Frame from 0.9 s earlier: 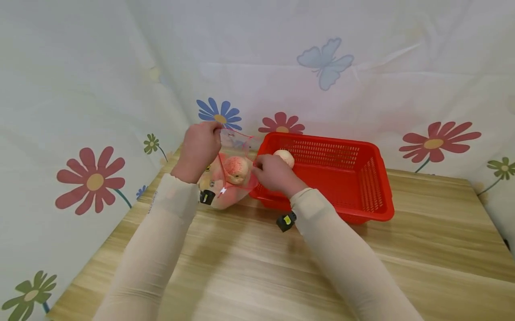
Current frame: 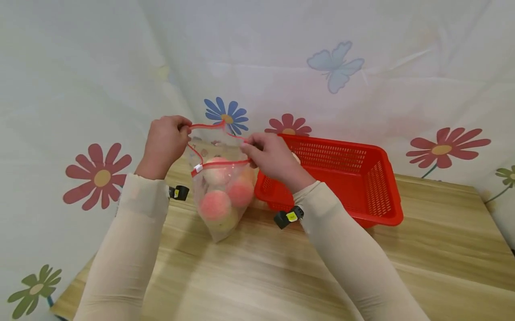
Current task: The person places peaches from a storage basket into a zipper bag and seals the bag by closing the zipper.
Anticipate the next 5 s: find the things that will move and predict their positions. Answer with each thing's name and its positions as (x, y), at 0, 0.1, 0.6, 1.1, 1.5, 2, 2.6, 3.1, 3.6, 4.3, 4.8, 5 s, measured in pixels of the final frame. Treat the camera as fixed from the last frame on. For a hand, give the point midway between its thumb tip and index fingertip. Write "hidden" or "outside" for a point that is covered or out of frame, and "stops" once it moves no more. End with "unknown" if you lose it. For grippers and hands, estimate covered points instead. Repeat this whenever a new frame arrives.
clear zipper bag with red seal: (223, 183) (225, 181) (221, 177) (218, 165) (231, 170) (232, 174) (220, 166) (234, 175) stops
pink and cream peach: (241, 190) (242, 189) (238, 186) (230, 174) hidden hidden hidden hidden hidden hidden hidden hidden
left hand: (187, 128) (186, 130) (183, 121) (193, 112) (217, 122) (225, 130) (194, 120) (227, 135) (228, 138) stops
right hand: (239, 149) (244, 146) (242, 151) (252, 158) (261, 166) (261, 158) (244, 144) (255, 156) (263, 160) (275, 146) (281, 149) (281, 151)

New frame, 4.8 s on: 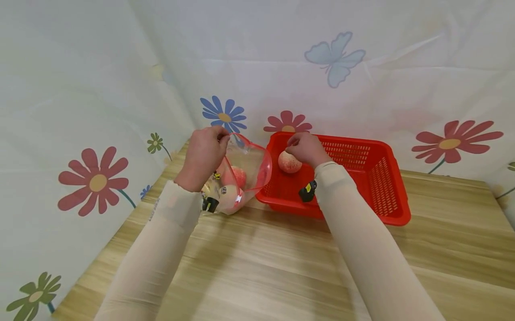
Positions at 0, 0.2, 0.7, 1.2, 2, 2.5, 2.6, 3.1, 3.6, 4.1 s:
pink and cream peach: (290, 161) (290, 161) (289, 161) (290, 164) (291, 171) (292, 166) (292, 165) (290, 164) (284, 164) (268, 166)
right hand: (281, 148) (281, 150) (280, 155) (280, 160) (281, 169) (281, 164) (282, 164) (280, 162) (276, 164) (261, 167)

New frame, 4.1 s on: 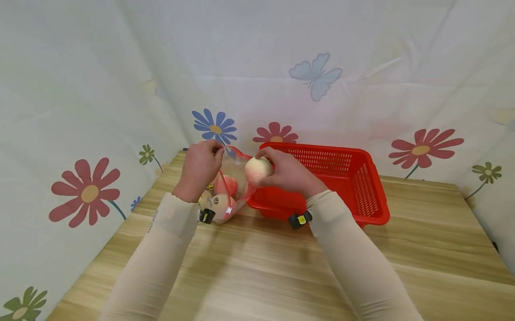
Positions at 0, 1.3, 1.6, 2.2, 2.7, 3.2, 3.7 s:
clear zipper bag with red seal: (227, 188) (227, 189) (227, 189) (219, 181) (217, 181) (219, 180) (207, 180)
pink and cream peach: (258, 171) (237, 186) (237, 186) (237, 186) (237, 186) (228, 187) (212, 173)
left hand: (220, 150) (219, 151) (220, 153) (227, 199) (224, 207) (193, 196) (151, 159)
right hand: (251, 173) (242, 167) (242, 157) (236, 158) (234, 157) (239, 144) (242, 130)

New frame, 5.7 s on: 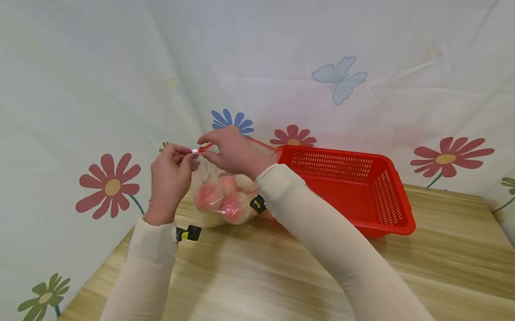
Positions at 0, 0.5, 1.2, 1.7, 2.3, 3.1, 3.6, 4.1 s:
left hand: (189, 153) (189, 155) (188, 158) (185, 159) (183, 160) (179, 161) stops
right hand: (197, 150) (190, 156) (191, 157) (193, 157) (196, 157) (201, 158) (205, 159) (207, 160)

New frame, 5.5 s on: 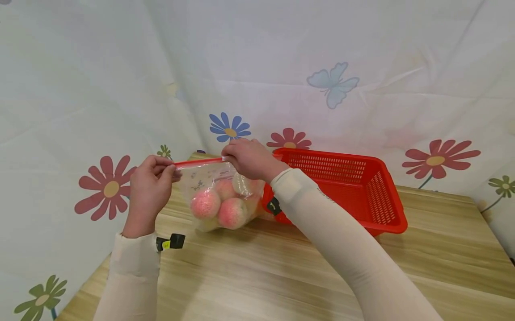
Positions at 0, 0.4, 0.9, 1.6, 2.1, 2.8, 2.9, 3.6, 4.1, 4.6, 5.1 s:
right hand: (220, 161) (225, 161) (230, 161) (235, 161) (240, 160) (247, 158) (248, 158) (253, 157) (257, 157) (260, 155) (263, 155)

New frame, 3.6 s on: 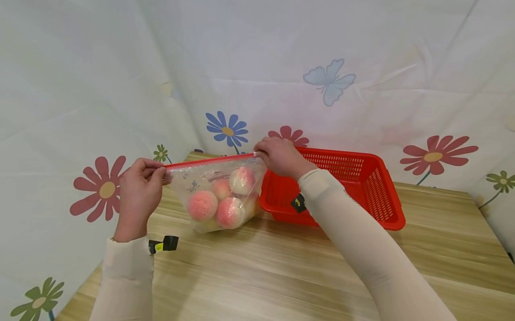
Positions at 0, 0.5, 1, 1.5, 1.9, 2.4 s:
right hand: (250, 156) (254, 156) (257, 154) (260, 153) (261, 153) (256, 149)

